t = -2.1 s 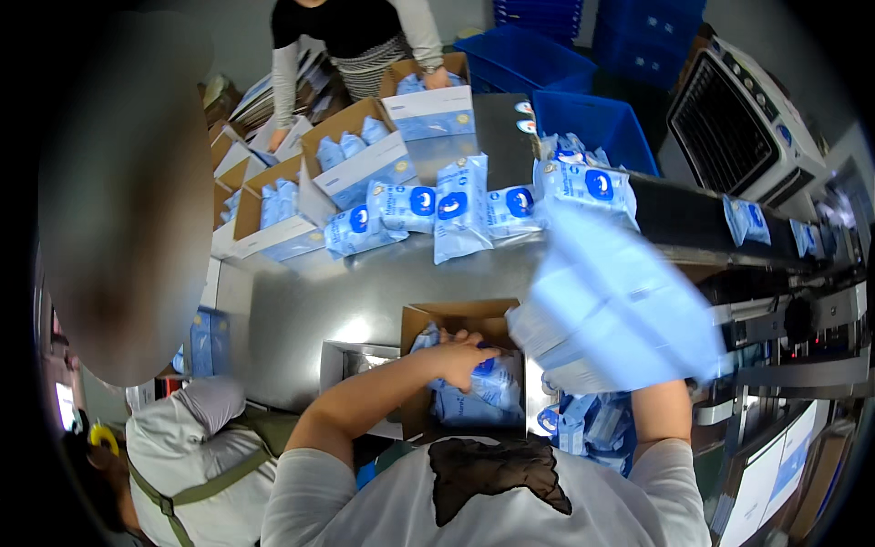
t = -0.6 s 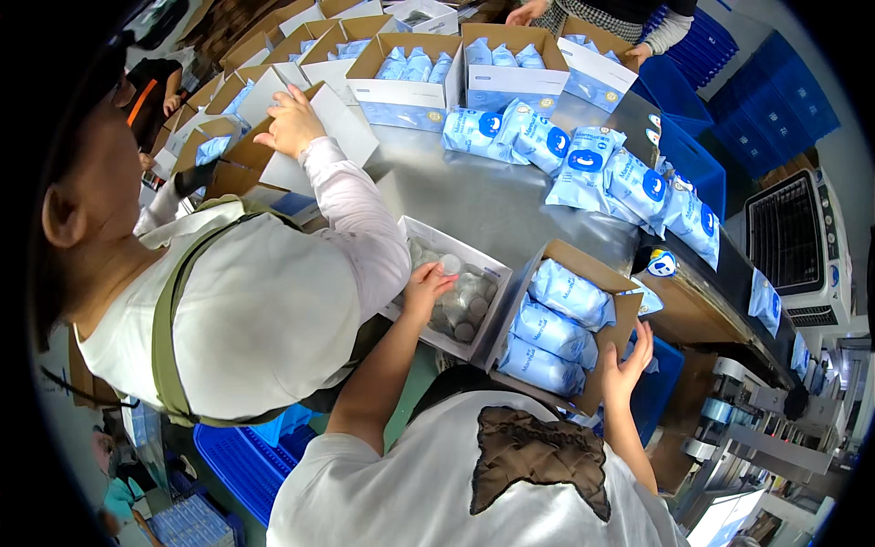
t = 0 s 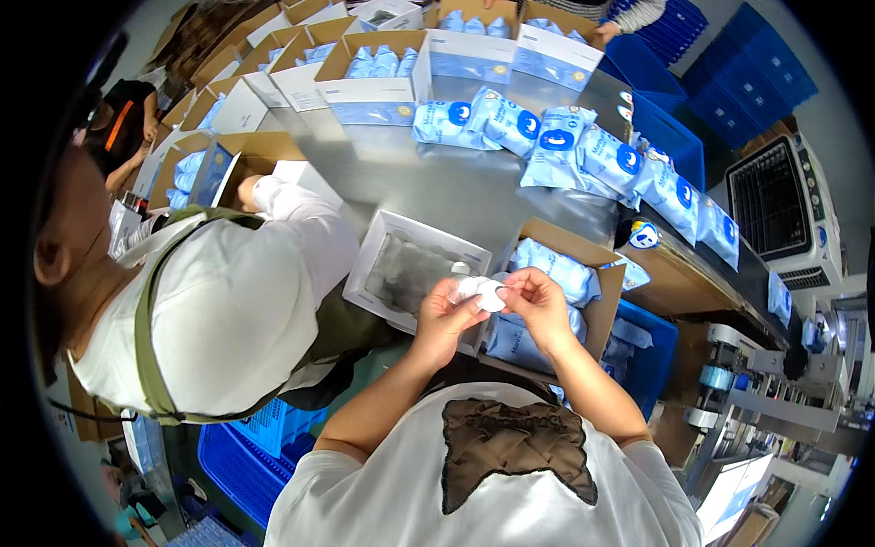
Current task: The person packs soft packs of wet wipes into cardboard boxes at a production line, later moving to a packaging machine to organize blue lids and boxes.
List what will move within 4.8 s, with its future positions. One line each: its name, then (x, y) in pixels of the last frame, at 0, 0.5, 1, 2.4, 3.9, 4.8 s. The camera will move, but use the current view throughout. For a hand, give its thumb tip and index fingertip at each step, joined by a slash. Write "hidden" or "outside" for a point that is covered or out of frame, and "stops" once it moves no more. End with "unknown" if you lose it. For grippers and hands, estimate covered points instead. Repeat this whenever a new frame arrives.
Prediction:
white and blue cardboard box: (550, 301) (550, 301) (550, 301) (550, 301) (383, 156) hidden
blue wet wipes pack: (555, 271) (555, 271) (555, 271) (555, 271) (374, 134) hidden
blue wet wipes pack: (544, 315) (544, 315) (544, 315) (544, 315) (385, 163) hidden
blue wet wipes pack: (526, 347) (526, 347) (526, 347) (526, 347) (394, 183) hidden
clear round plastic disc: (488, 294) (544, 304) (553, 304) hidden hidden hidden
clear round plastic disc: (466, 289) (526, 302) (419, 280) hidden hidden hidden
left hand: (477, 297)/(470, 291) (513, 293)/(512, 290) (428, 291)/(417, 274) (451, 287)/(447, 272) (493, 362)/(496, 335) (447, 312)/(446, 279)
right hand: (503, 293)/(507, 280) (561, 305)/(570, 298) (574, 303)/(581, 300) (608, 364)/(607, 357) (401, 182)/(443, 176) (684, 495)/(715, 493)

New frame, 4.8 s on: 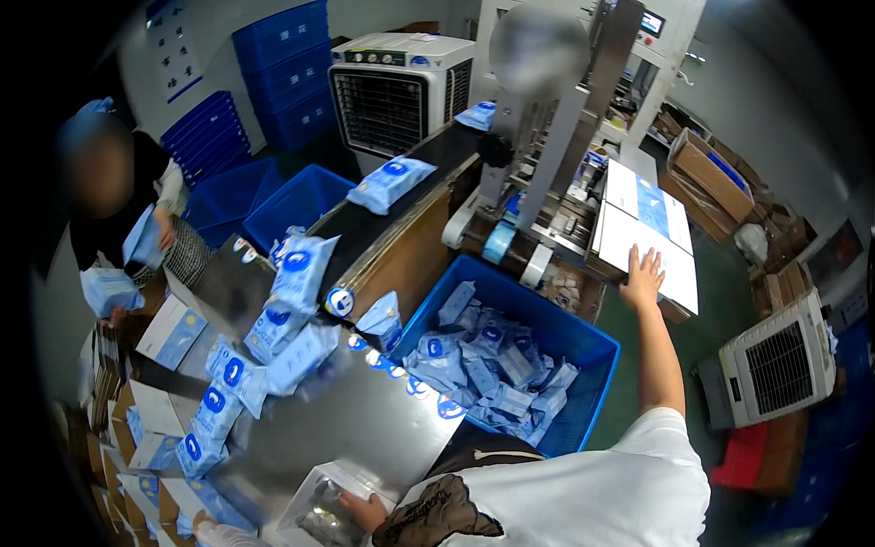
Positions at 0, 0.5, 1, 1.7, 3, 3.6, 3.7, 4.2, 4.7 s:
white and blue cardboard box: (645, 232) (703, 235) (415, 409) (365, 412) (378, 398) (392, 423) (412, 420) (398, 422) (374, 438)
blue wet wipes pack: (302, 358) (302, 358) (302, 358) (302, 358) (302, 358) (302, 358) (302, 358) (287, 431) (381, 439)
left hand: (370, 498)/(341, 490) (358, 465)/(334, 452) (309, 438)/(298, 436) (323, 448)/(278, 434) (344, 483)/(345, 439) (355, 418)/(328, 399) (368, 419)/(344, 398) (369, 434)/(346, 416) (333, 452)/(310, 437)
right hand: (625, 286)/(633, 246) (764, 263)/(771, 243) (525, 359)/(526, 348) (467, 343)/(455, 339) (435, 378)/(422, 357) (468, 457)/(459, 461) (396, 435)/(387, 434) (303, 431)/(259, 405) (412, 418)/(360, 431)

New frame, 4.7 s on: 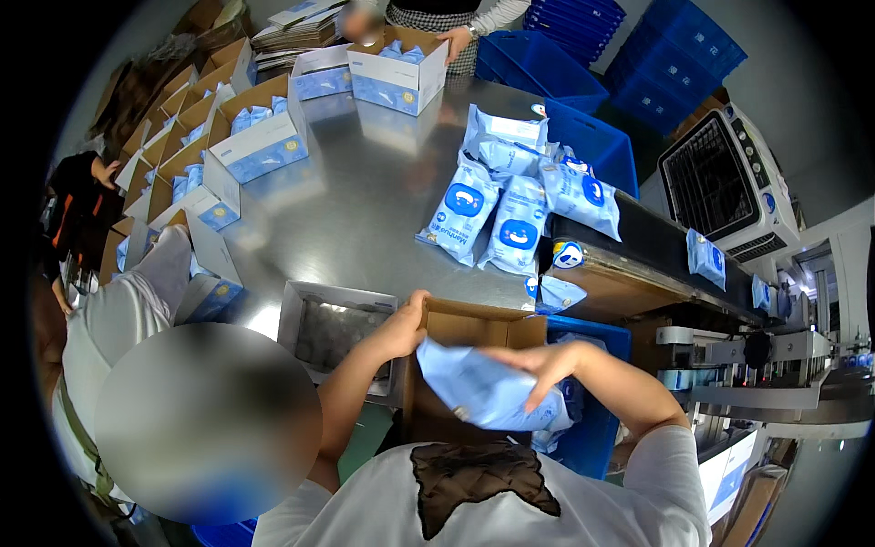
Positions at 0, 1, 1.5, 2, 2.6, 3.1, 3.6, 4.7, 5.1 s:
white and blue cardboard box: (476, 372) (475, 369) (475, 369) (475, 369) (475, 369) (481, 362) (480, 367) (345, 238) (250, 212)
blue wet wipes pack: (489, 387) (472, 401) (465, 406) (465, 406) (465, 406) (465, 406) (465, 406) (383, 268) hidden
blue wet wipes pack: (461, 212) (416, 210) (461, 348) (479, 375) (471, 368) (471, 368) (471, 368) (362, 248) hidden
blue wet wipes pack: (517, 227) (482, 229) (617, 309) (495, 337) (476, 329) (476, 329) (476, 329) (331, 230) hidden
clear round plastic disc: hidden hidden hidden hidden hidden (374, 324) (494, 354) hidden hidden
left hand: (424, 326)/(425, 295) (410, 210)/(415, 216) (454, 377)/(463, 321) (470, 410)/(496, 363) (375, 321)/(368, 315) (369, 322)/(363, 319) (455, 359)/(459, 337) (395, 418)/(399, 398) (402, 391)/(399, 376)
right hand: (530, 409)/(475, 354) (490, 261)/(507, 226) (593, 345)/(597, 316) (508, 364)/(512, 316) (507, 359)/(493, 333) (532, 355)/(552, 328) (495, 352)/(492, 342) (407, 254)/(426, 228) (427, 258)/(428, 238)

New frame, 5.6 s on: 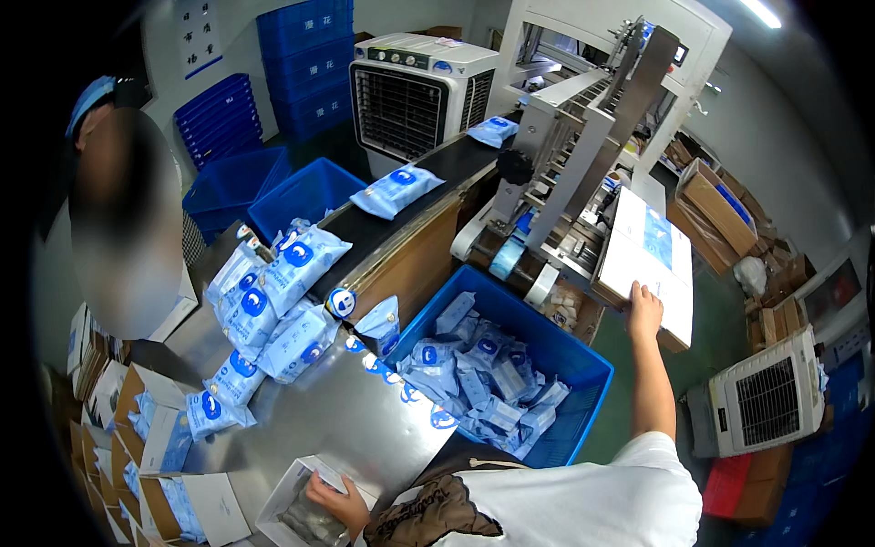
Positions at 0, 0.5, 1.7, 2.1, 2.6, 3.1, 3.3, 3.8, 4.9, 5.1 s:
white and blue cardboard box: (647, 263) (684, 292) (361, 428) (351, 437) (366, 442) stops
blue wet wipes pack: (298, 342) (298, 342) (298, 342) (298, 342) (298, 342) (292, 350) (298, 335) (394, 471) (404, 469) (404, 469)
blue wet wipes pack: hidden hidden hidden hidden hidden hidden hidden hidden (274, 358) (346, 431)
left hand: (343, 480)/(316, 471) (366, 429)/(352, 411) (321, 429)/(291, 424) (365, 478)/(304, 453) (311, 455)/(295, 446) (313, 431)/(301, 430) (309, 426)/(302, 428) (305, 426)/(295, 426) (247, 405)/(275, 372) (335, 445)/(339, 399)
right hand: (632, 310)/(635, 285) (767, 334)/(776, 318) (403, 404)/(413, 345) (416, 394)/(414, 391) (441, 459)/(425, 474) (314, 355)/(277, 335) (331, 393)/(305, 367) (398, 453)/(375, 454) (393, 456)/(362, 446) (388, 460)/(363, 448)

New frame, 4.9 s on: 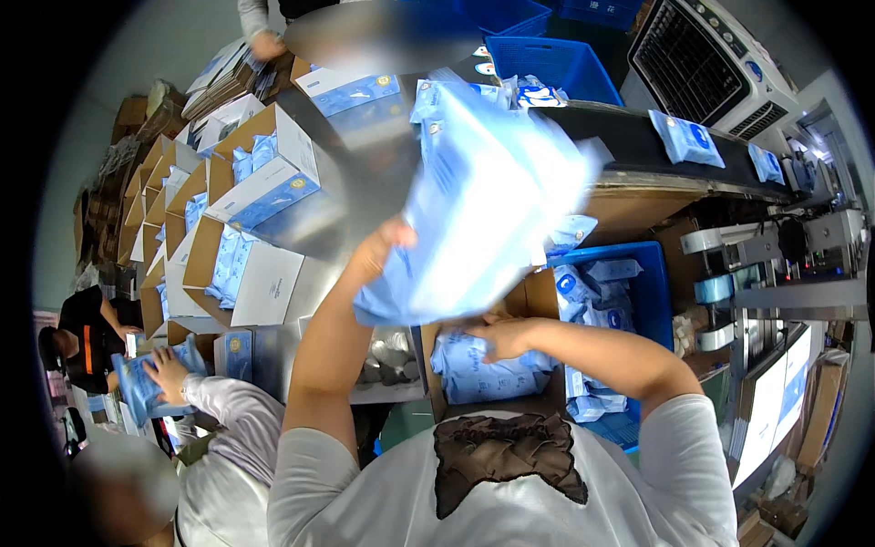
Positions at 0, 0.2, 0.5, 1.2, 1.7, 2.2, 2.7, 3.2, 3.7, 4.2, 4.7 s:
white and blue cardboard box: (492, 349) (492, 349) (492, 349) (492, 349) (492, 349) (492, 349) (492, 349) (492, 349) (492, 349) (492, 349) (477, 276)
blue wet wipes pack: (492, 384) (492, 384) (492, 384) (492, 384) (492, 384) (492, 384) (492, 384) (492, 384) (492, 384) (492, 384) (516, 293)
blue wet wipes pack: (485, 353) (481, 360) (479, 348) (485, 342) (485, 342) (485, 342) (485, 342) (485, 342) (485, 342) (485, 342) (486, 271)
blue wet wipes pack: (479, 205) (485, 325) (490, 305) (477, 301) (481, 303) (481, 303) (481, 303) (481, 303) (481, 303) (481, 303) (439, 257)
clear round plastic disc: hidden hidden hidden hidden (388, 353) (400, 359) (416, 366) (435, 375) (476, 361) hidden hidden
left hand: (411, 236)/(461, 216) (463, 330)/(502, 287) (460, 305)/(471, 295) (397, 346)/(390, 339) (390, 346)/(389, 348) (411, 371)/(396, 362) (386, 351)/(383, 348) (429, 374)/(428, 354) (464, 366)/(461, 355) (397, 348)/(394, 341) (458, 398)/(445, 362)
right hand: (489, 365)/(467, 332) (479, 363)/(466, 333) (509, 363)/(490, 347) (512, 332)/(505, 304) (469, 366)/(467, 350) (497, 360)/(484, 343) (496, 361)/(489, 352) (446, 365)/(444, 355) (486, 348)/(482, 347) (565, 381)/(578, 357) (560, 278)/(557, 256)

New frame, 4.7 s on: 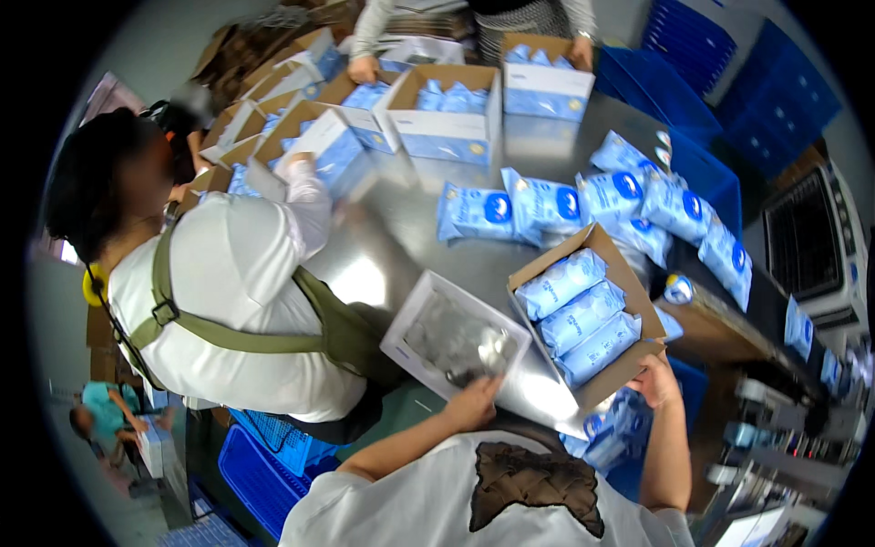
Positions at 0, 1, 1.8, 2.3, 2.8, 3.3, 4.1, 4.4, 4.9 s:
white and blue cardboard box: (588, 315) (368, 184) stops
white and blue cardboard box: hidden (748, 545) hidden (601, 397) (590, 380) (584, 377) (557, 389) (555, 371) (555, 371)
blue wet wipes pack: hidden hidden hidden hidden (626, 250) (626, 250) (626, 250) (614, 251) (723, 294)
blue wet wipes pack: hidden hidden hidden (579, 259) (579, 259) (579, 259) (579, 259) (579, 259) (582, 218)
left hand: (492, 410)/(501, 373) (489, 384)/(493, 356) (578, 368)/(594, 350) (558, 284)/(544, 267) (586, 345)/(567, 277) (561, 438)/(575, 364) (572, 327)/(573, 308) (556, 295)/(557, 284) (579, 229)/(577, 209)
right hand: (640, 356)/(643, 337) (720, 412)/(749, 393) unknown

